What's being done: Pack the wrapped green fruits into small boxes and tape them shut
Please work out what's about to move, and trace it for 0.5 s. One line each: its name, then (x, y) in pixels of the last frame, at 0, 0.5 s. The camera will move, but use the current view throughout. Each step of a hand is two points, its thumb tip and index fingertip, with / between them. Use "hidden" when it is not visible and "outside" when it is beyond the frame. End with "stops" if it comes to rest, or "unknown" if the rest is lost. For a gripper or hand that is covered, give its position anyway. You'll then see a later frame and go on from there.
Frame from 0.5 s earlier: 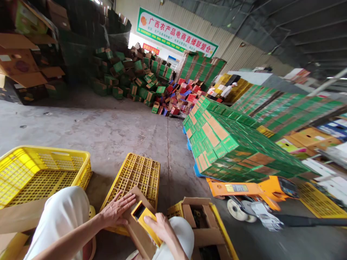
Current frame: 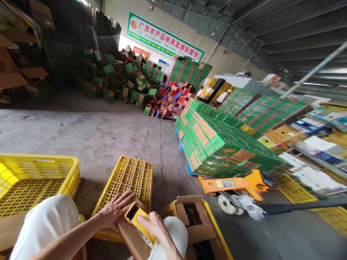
yellow tape dispenser: (141, 224) (129, 222)
small brown cardboard box: (133, 230) (124, 227)
left hand: (119, 231)/(135, 203) (109, 226)/(123, 201)
right hand: (139, 217)/(147, 225) (127, 215)/(132, 223)

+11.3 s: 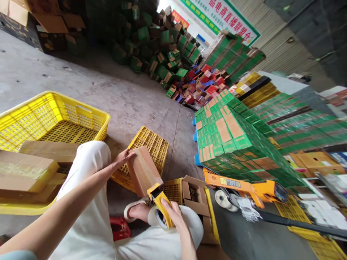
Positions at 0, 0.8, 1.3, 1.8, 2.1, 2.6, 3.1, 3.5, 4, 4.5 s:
yellow tape dispenser: (162, 207) (166, 212) (171, 206) (171, 205) (173, 179) (162, 147) (168, 149) (172, 173) (170, 176) (168, 181)
small brown cardboard box: (144, 172) (142, 170) (142, 166) (144, 172) (145, 169) (144, 163) (148, 161) (148, 186) (144, 180) (143, 177)
left hand: (136, 152)/(133, 152) (142, 201)/(158, 180) (152, 195)/(159, 173) (140, 155)/(141, 148) (135, 154)/(136, 152) (144, 158)/(145, 144) (155, 163)/(159, 147) (158, 182)/(161, 165) (156, 166)/(159, 158) (149, 179)/(159, 158)
right hand: (164, 198)/(164, 207) (166, 200)/(167, 212) (171, 197)/(171, 208) (171, 191)/(172, 204) (171, 167)/(173, 180) (160, 134)/(163, 149) (167, 135)/(169, 151) (171, 156)/(172, 172) (168, 163)/(168, 176) (168, 167)/(169, 183)

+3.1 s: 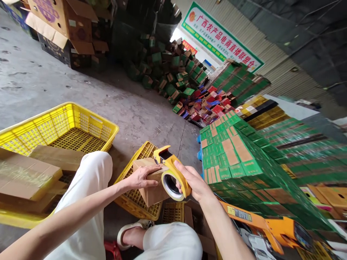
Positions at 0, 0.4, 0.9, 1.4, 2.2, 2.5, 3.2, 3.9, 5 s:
yellow tape dispenser: (173, 174) (176, 202) (173, 204) (171, 209) (170, 210) (169, 213) (170, 215) (170, 217) (174, 230)
small brown cardboard box: (151, 182) (148, 211) (145, 203) (144, 200) (146, 194) (148, 198) (147, 193) (148, 194) (151, 192)
left hand: (158, 185)/(163, 168) (159, 208)/(164, 188) (158, 189)/(162, 180) (150, 203)/(162, 180) (143, 195)/(157, 178) (143, 203)/(161, 185) (143, 200)/(158, 184) (146, 199)/(159, 188) (146, 209)/(161, 191)
right hand: (174, 160)/(174, 176) (177, 183)/(176, 200) (172, 189)/(171, 203) (172, 194)/(171, 212) (170, 201)/(167, 210) (170, 203)/(167, 212) (172, 207)/(167, 215) (172, 209)/(166, 216) (176, 222)/(170, 227)

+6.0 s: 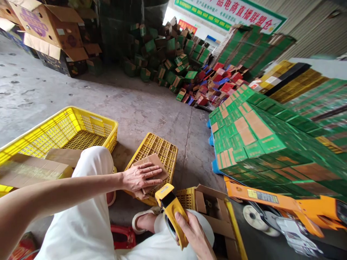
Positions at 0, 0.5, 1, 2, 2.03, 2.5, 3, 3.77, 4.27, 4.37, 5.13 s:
yellow tape dispenser: (172, 214) (165, 200) (159, 189) (151, 178) (151, 178) (152, 184) (152, 185) (153, 191) (150, 181) (149, 179) (153, 181)
small brown cardboard box: (149, 176) (146, 174) (150, 195) (148, 196) (148, 196) (149, 199) (149, 199) (148, 200) (147, 189) stops
left hand: (147, 201)/(162, 181) (149, 160)/(146, 159) (147, 160)/(146, 166) (145, 163)/(148, 164) (145, 163)/(148, 165) (147, 165)/(148, 166) (150, 165)/(150, 167) (151, 169)/(149, 168) unknown

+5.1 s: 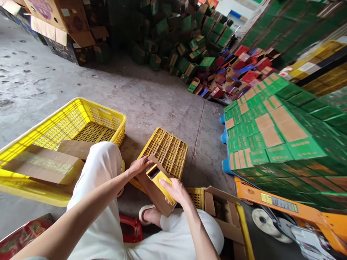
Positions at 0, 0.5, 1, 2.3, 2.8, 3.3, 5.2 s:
yellow tape dispenser: (162, 183) (165, 190) (164, 191) (168, 198) (166, 198) (168, 202) (179, 210)
left hand: (151, 161)/(149, 158) (153, 163)/(150, 158) (150, 164)/(153, 156) (147, 193)/(157, 175) (148, 198)/(160, 181) (149, 192)/(157, 178) (150, 195)/(162, 181)
right hand: (159, 180)/(163, 186) (163, 184)/(166, 192) (164, 185)/(168, 194) (165, 192)/(169, 201) (164, 193)/(168, 202) (168, 199)/(172, 206) (178, 206)/(179, 214)

